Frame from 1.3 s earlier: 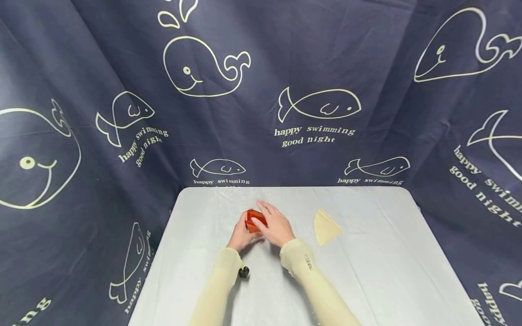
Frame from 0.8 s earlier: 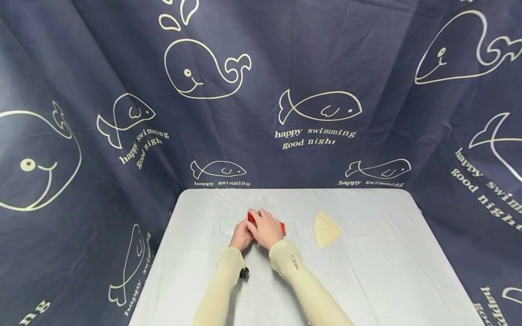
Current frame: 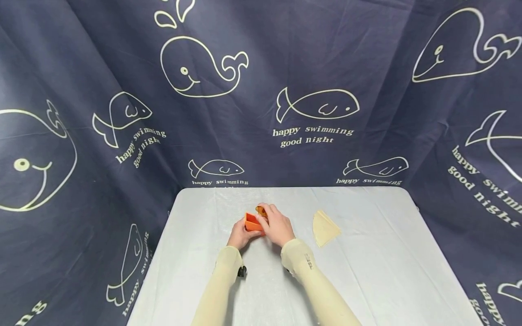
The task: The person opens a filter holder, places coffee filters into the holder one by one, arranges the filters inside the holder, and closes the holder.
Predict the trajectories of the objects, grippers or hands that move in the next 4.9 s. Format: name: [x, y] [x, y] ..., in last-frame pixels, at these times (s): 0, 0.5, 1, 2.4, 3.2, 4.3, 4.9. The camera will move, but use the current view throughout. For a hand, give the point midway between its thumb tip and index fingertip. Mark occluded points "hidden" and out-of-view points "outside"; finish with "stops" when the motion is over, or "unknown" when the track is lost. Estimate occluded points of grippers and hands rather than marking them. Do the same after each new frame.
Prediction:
orange filter holder with hinged amber lid: [254, 223] [260, 224] [266, 226] [271, 228] stops
right hand: [262, 211] [271, 208] [284, 207] [312, 210] [313, 211] [326, 207] [335, 224]

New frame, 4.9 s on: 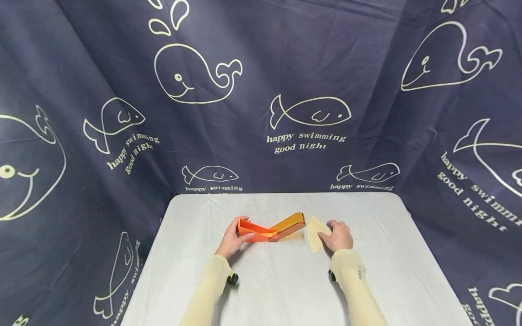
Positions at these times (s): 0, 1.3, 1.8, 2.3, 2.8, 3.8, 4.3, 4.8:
beige cone paper coffee filter: [316, 233] [316, 228] [313, 218] [299, 212] [279, 223] stops
left hand: [255, 227] [254, 231] [250, 218] [255, 210] [273, 212] [275, 213] [278, 215] [279, 216]
right hand: [329, 229] [333, 223] [333, 211] [317, 205] [294, 214] [296, 224] stops

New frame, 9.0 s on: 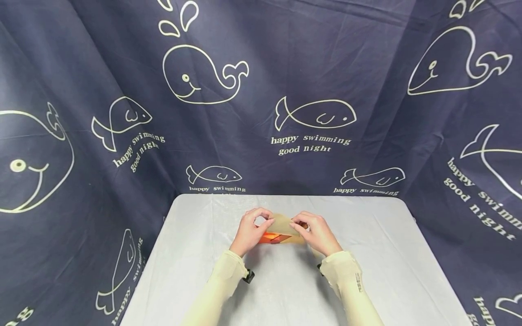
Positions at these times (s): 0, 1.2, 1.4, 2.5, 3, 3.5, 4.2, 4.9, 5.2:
orange filter holder with hinged amber lid: [271, 238] [264, 236] [264, 235] [262, 236] stops
beige cone paper coffee filter: [281, 225] [268, 216] [264, 216] [257, 221] [254, 224] stops
left hand: [279, 220] [253, 227] stops
right hand: [295, 226] [282, 217] [278, 218] [270, 223] [269, 227] [267, 228] [266, 230] stops

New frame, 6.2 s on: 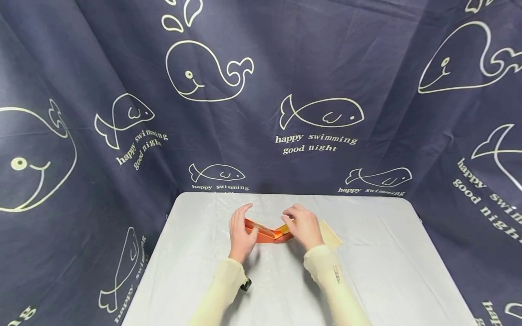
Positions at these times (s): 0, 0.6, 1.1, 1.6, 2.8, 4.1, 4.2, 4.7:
beige cone paper coffee filter: [331, 235] [331, 235] [331, 235] [324, 239] [324, 236] [329, 216] [324, 217] [305, 227]
left hand: [258, 217] [307, 241] [317, 256] [317, 260] [315, 257] [305, 225] [303, 222] [300, 226]
right hand: [288, 216] [338, 213] [340, 230] [338, 238] [336, 237] [344, 215] [339, 216] [318, 222]

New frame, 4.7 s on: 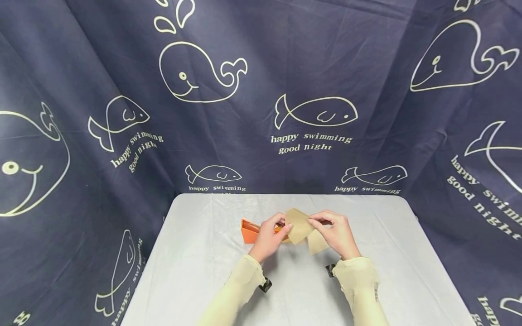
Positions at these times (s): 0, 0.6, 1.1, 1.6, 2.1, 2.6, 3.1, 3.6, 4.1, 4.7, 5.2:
left hand: [297, 226] [293, 221] [290, 215] [287, 213] [291, 217] stops

